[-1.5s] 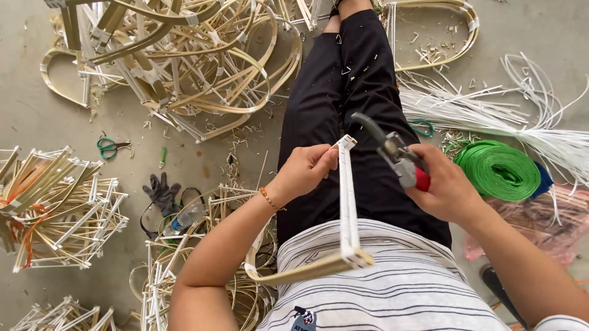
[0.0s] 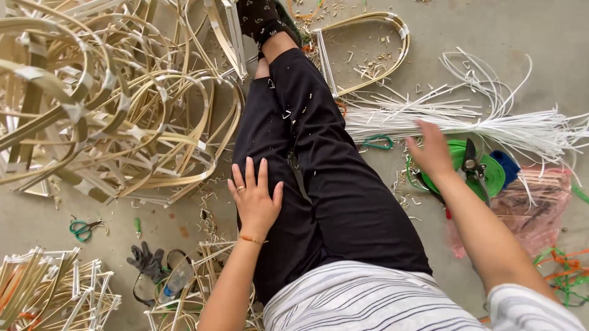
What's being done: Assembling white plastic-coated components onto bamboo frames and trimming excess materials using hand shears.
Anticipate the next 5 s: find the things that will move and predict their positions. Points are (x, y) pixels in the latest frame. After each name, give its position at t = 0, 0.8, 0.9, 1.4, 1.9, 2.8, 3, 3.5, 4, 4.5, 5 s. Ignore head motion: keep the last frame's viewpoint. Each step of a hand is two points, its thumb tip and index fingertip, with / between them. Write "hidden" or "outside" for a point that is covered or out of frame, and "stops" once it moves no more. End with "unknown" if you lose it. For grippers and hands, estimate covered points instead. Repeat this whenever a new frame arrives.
double U-shaped bamboo frame with white crossbar: (364, 52) (404, 94) (406, 90) (337, 166) (266, 215) (329, 232) (329, 233) (315, 220) (324, 223) (314, 187) (250, 168)
U-shaped bamboo frame with white crossbar: (365, 56) (420, 95) (419, 86) (364, 138) (369, 146) (365, 81) stops
left hand: (279, 183)/(260, 160) (285, 176)/(272, 156) (287, 175)/(274, 157) (337, 203)/(342, 188) (163, 239)/(191, 247) (278, 305)/(267, 276) (282, 307)/(272, 278) (266, 256)/(261, 232) (297, 238)/(283, 211) (303, 248)/(311, 248) (250, 233)/(263, 229)
right hand: (406, 141)/(417, 123) (434, 87)/(437, 87) (428, 107)/(434, 107) (362, 198)/(368, 193) (355, 219)/(359, 192) (388, 198)/(376, 181) (384, 198)/(371, 187) (367, 210)/(361, 194) (344, 233)/(350, 218) (425, 194)/(427, 186) (390, 184)/(391, 177)

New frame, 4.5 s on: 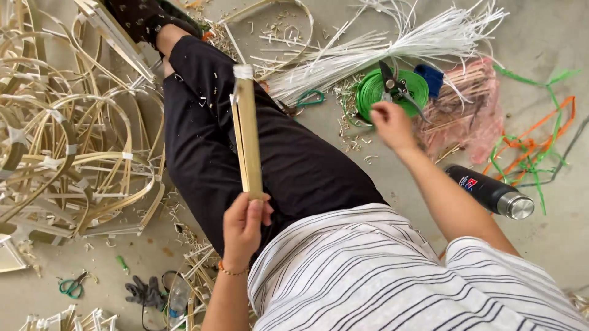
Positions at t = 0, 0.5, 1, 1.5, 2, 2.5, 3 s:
green-handled scissors: (305, 100) (305, 100) (305, 100) (313, 117) (322, 133) (306, 207) (281, 214)
double U-shaped bamboo frame with white crossbar: (247, 138) (166, 137) (179, 149) (181, 148) (178, 166) (155, 196) (153, 202)
left hand: (259, 199)/(268, 197) (189, 198)/(203, 191) (192, 206)/(208, 198) (195, 203)/(213, 195) (193, 203)/(209, 189) (175, 216)/(190, 188) (193, 223)/(197, 193)
right hand: (368, 112)/(369, 105) (339, 119)/(338, 113) (322, 100)/(320, 99) (338, 106)/(339, 105) (316, 138)/(318, 112) (301, 210)/(295, 218) (269, 217)/(272, 242)

